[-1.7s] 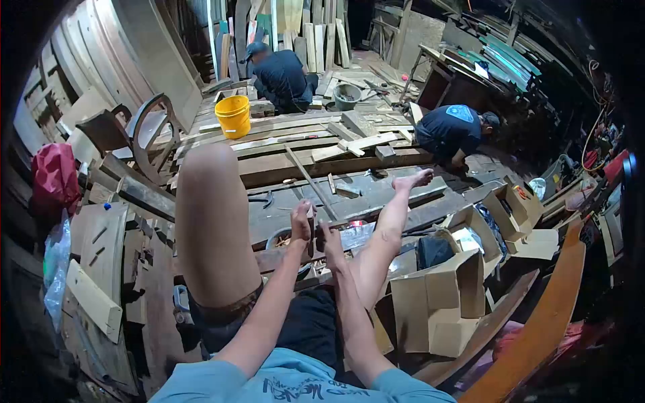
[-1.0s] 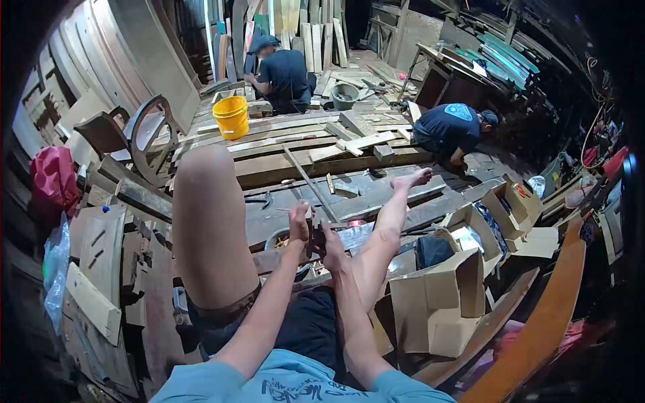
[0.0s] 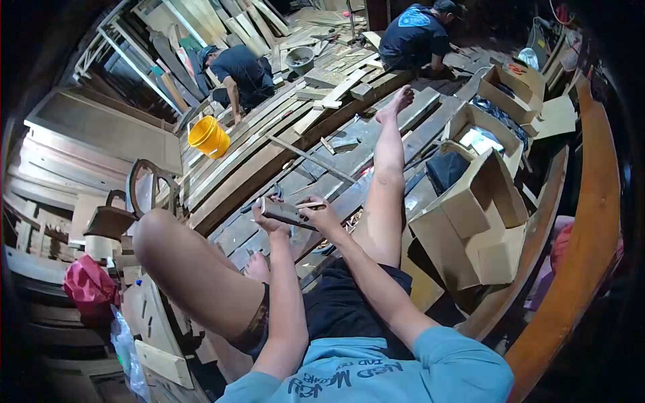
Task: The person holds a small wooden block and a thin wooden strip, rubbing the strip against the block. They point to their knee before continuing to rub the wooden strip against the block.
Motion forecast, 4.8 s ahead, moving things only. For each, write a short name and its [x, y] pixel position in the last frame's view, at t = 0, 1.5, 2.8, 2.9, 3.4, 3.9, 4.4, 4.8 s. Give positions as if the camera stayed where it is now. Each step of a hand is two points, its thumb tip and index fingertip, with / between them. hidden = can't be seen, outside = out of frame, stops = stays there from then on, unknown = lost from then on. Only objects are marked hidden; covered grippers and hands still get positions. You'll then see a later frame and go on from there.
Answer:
thin wooden strip: [309, 205] [314, 200] [320, 202] stops
left hand: [256, 201]/[270, 194] [270, 194]/[283, 191] stops

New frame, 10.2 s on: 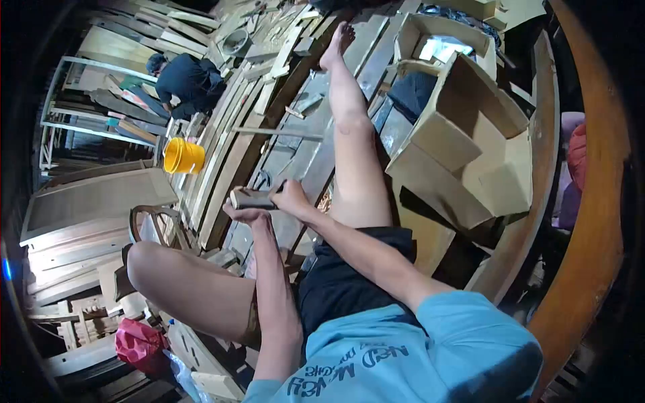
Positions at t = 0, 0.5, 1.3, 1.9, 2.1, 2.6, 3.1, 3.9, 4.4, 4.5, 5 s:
small wooden block: [254, 199] [256, 198] [255, 196] [252, 195] [254, 198] [267, 196] [257, 195] [276, 204] [277, 205] [276, 205] [277, 212]
thin wooden strip: [279, 187] [280, 185] [281, 186] [278, 185] [281, 185] [303, 173] [305, 183] [291, 172] [295, 170] [294, 171] [287, 173]
left hand: [226, 198]/[240, 186] [229, 197]/[244, 185] [230, 194]/[245, 182] [230, 194]/[245, 183] [230, 195]/[243, 184] [239, 191]/[251, 181] [239, 193]/[250, 185] [265, 179]/[283, 187] [273, 176]/[285, 186] [273, 177]/[285, 185] [267, 180]/[280, 184]
right hand: [270, 194]/[275, 192] [273, 191]/[276, 189] [272, 194]/[279, 193] [271, 193]/[277, 193] [271, 192]/[276, 193] [289, 177]/[287, 173] [310, 180]/[299, 167] [300, 178]/[299, 167] [302, 173]/[301, 164] [301, 173]/[300, 164] [297, 175]/[295, 165]

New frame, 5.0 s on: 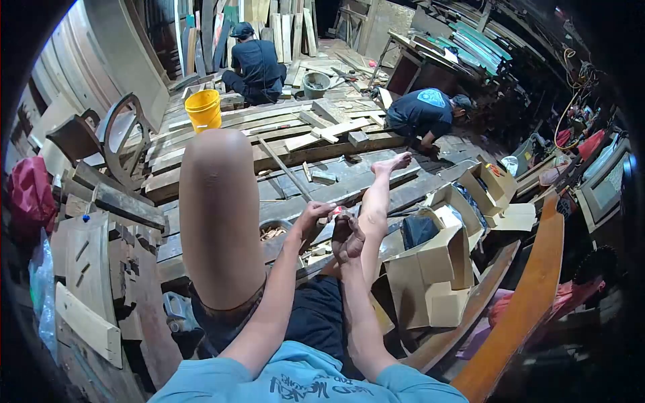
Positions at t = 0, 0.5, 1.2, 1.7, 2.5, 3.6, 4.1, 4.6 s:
small wooden block: [313, 230] [305, 221] [293, 231] [309, 238] [302, 244] [301, 240] stops
thin wooden strip: [343, 214] [334, 217] [315, 223] [324, 225] [313, 229] [313, 228] [305, 229] [306, 229]
left hand: [332, 205]/[333, 215] [290, 194]/[293, 206] [283, 221]/[291, 220] [309, 234]/[308, 237] [301, 235]/[303, 235] [296, 232]/[296, 231] stops
right hand: [350, 220]/[351, 213] [344, 214]/[341, 213] [311, 225]/[313, 223] [318, 226]/[321, 221] [304, 233]/[310, 226] [309, 232]/[314, 226] [302, 231]/[305, 231] [303, 230]/[309, 230]

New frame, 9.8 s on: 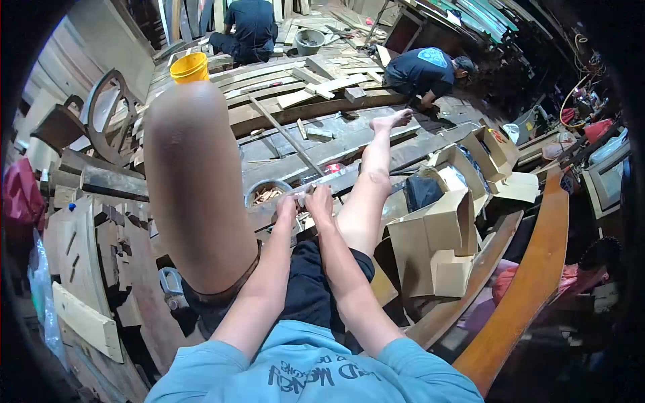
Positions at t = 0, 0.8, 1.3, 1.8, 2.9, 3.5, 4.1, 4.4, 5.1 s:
small wooden block: [299, 201] hidden hidden hidden hidden hidden hidden hidden [291, 176]
thin wooden strip: [310, 190] [348, 184] [235, 244] [214, 221] [224, 238] [228, 237] [228, 244] [367, 134] [313, 173]
left hand: [295, 195]/[296, 192] [235, 219]/[234, 218] [232, 216]/[230, 215] [231, 210]/[227, 209] [220, 212]/[217, 212] [219, 206]/[212, 206] [219, 208]/[215, 209] [223, 209]/[219, 212] [281, 167]/[281, 165]
right hand: [309, 192]/[311, 190] [322, 184]/[341, 166] [235, 231]/[218, 214] [236, 234]/[215, 222] [238, 250]/[222, 237] [242, 246]/[225, 236] [243, 245]/[230, 239] [338, 138]/[345, 131] [304, 177]/[307, 175]

